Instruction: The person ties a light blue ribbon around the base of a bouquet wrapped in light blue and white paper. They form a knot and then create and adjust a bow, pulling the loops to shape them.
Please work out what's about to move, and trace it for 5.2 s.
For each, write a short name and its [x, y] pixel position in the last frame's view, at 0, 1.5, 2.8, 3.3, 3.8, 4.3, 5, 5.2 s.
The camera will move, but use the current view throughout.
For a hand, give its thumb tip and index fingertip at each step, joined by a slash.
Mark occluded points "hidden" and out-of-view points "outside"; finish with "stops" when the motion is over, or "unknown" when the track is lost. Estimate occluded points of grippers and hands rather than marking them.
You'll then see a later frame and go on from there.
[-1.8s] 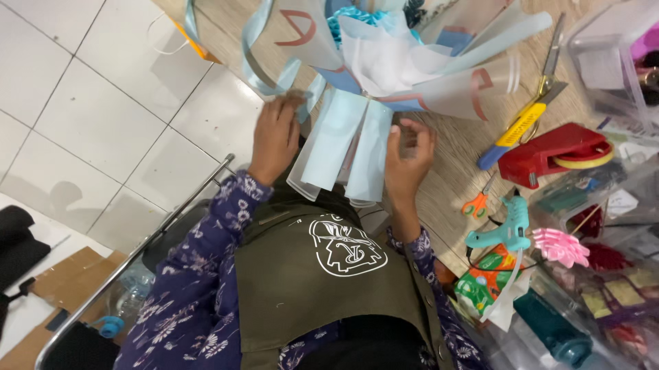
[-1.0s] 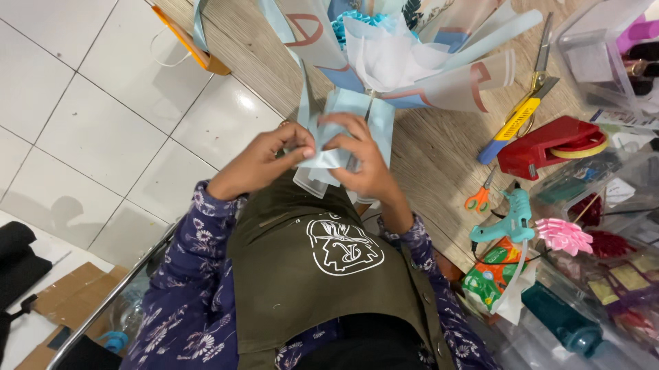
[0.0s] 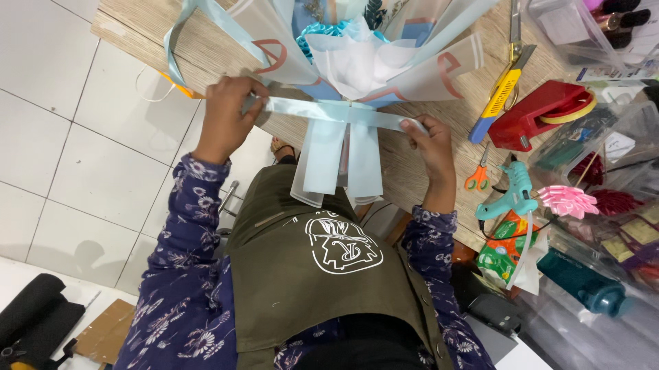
light blue ribbon: [283, 106] [326, 133] [298, 114] [300, 96] [318, 110] [342, 114] [396, 39] [399, 39]
bouquet in blue and white paper: [352, 76] [352, 76] [352, 76] [352, 76] [352, 76] [377, 90] [429, 23] [429, 23]
left hand: [266, 102]/[267, 95] [328, 147]/[333, 120] [87, 90]/[89, 86] unknown
right hand: [403, 122]/[408, 128] [377, 129]/[378, 122] [518, 137]/[518, 151] [589, 156]/[591, 162] [468, 124]/[476, 118] [382, 129]/[386, 124] [460, 93]/[469, 81] [483, 162]/[487, 153]

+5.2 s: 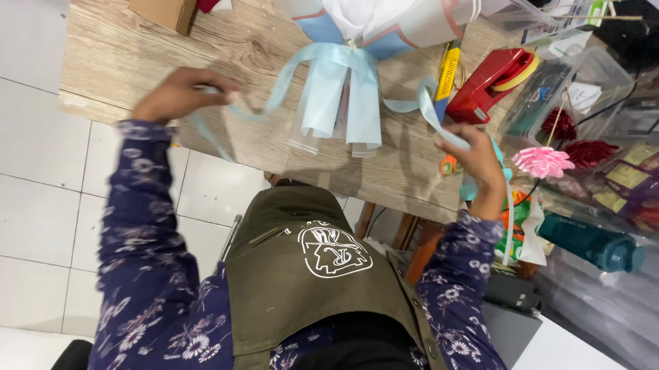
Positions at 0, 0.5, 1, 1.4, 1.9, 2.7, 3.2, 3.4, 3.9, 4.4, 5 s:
light blue ribbon: [319, 51] [300, 104] [291, 157] [286, 158] [292, 157] [301, 163] [297, 119] [411, 110] [425, 105] [278, 90] [298, 84]
bouquet in blue and white paper: [353, 29] [353, 29] [353, 29] [353, 29] [353, 29] [350, 26] [371, 23] [339, 60] [352, 33] stops
left hand: [232, 100]/[237, 91] [53, 139]/[50, 129] [76, 101]/[60, 104] [130, 64]/[131, 50] unknown
right hand: [437, 143]/[440, 134] [501, 202]/[498, 209] [507, 202]/[526, 224] [487, 154]/[501, 166] [431, 98]/[441, 91] [353, 75]/[354, 83] [370, 84]/[367, 100] [343, 129]/[351, 133] [359, 113]/[365, 107] [383, 93]/[387, 90] [392, 88]/[391, 80]

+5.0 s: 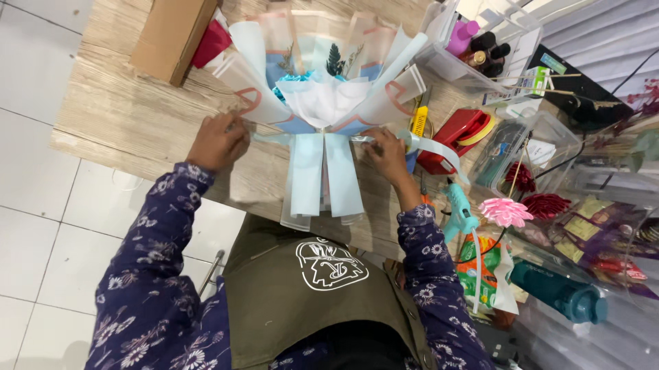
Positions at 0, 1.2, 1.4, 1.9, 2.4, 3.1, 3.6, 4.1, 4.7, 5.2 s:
light blue ribbon: [276, 139] [279, 138] [288, 135] [371, 127] [397, 103] [255, 129] [253, 126] [195, 109] [334, 149] [336, 128]
bouquet in blue and white paper: [322, 110] [322, 95] [345, 86] [298, 99] stops
left hand: [245, 138]/[243, 133] [264, 140]/[263, 134] [271, 137]/[272, 135] [268, 143]/[271, 132] [257, 140]/[262, 128] [142, 142]/[144, 139] unknown
right hand: [362, 145]/[361, 138] [326, 143]/[337, 148] [342, 137]/[358, 137] [321, 135]/[336, 127] [346, 120]/[352, 123] [399, 125]/[415, 121] [535, 110]/[542, 105] [621, 20]/[615, 28] [471, 23]/outside [399, 2]/outside

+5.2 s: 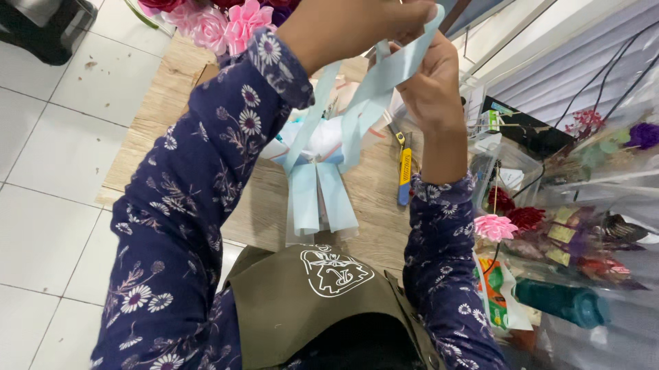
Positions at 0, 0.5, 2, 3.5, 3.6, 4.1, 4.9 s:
light blue ribbon: [352, 144] [315, 146] [311, 175] [312, 170] [313, 170] [312, 168] [313, 162]
left hand: [407, 24]/[394, 25] [373, 13]/[382, 14] [229, 187]/[224, 176] [282, 186]/[274, 179] [285, 177]/[283, 179] [301, 165]/[294, 171] [306, 162]/[304, 165]
right hand: [384, 66]/[388, 29] [371, 63]/[375, 50] [417, 180]/[398, 168] [362, 191]/[357, 178] [356, 184]/[349, 171] [320, 167]/[326, 166] [331, 175]/[326, 171]

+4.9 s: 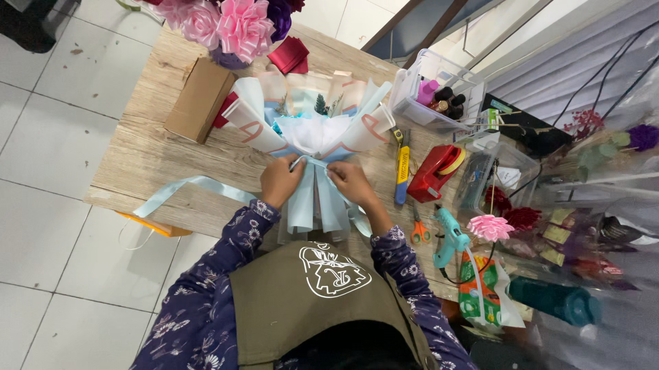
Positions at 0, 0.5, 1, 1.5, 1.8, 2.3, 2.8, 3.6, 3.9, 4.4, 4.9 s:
left hand: [304, 160]/[302, 164] [295, 158]/[295, 156] [305, 154]/[300, 155] [308, 156]/[307, 153] [309, 148]/[304, 147] [307, 159]/[302, 162] [302, 157]/[298, 162] [307, 163]/[301, 166] [305, 161]/[296, 167] [297, 159]/[293, 162] [304, 168]/[303, 174]
right hand: [329, 173]/[324, 169] [335, 161]/[333, 159] [325, 168]/[324, 164] [331, 174]/[320, 151] [328, 161]/[325, 155] [328, 181]/[320, 175] [328, 184]/[316, 168] [329, 186]/[312, 166] [336, 178]/[318, 168] [341, 180]/[318, 168] [342, 182]/[321, 167]

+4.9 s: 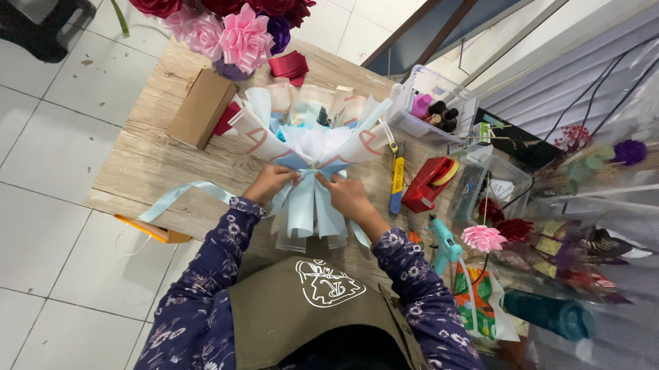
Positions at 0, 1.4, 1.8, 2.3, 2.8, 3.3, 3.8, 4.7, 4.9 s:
left hand: [300, 175]/[299, 182] [288, 192]/[291, 187] [296, 177]/[295, 175] [306, 172]/[305, 172] [307, 186]/[308, 182] [302, 194]/[283, 189] [307, 174]/[308, 174] [301, 176]/[300, 175] [314, 179]/[312, 176]
right hand: [337, 191]/[316, 175] [336, 188]/[315, 171] [335, 187]/[316, 172] [336, 188]/[318, 175] [334, 190]/[318, 176] [332, 191]/[317, 176] [333, 190]/[318, 175] [320, 178]/[320, 178] [318, 177]/[316, 172]

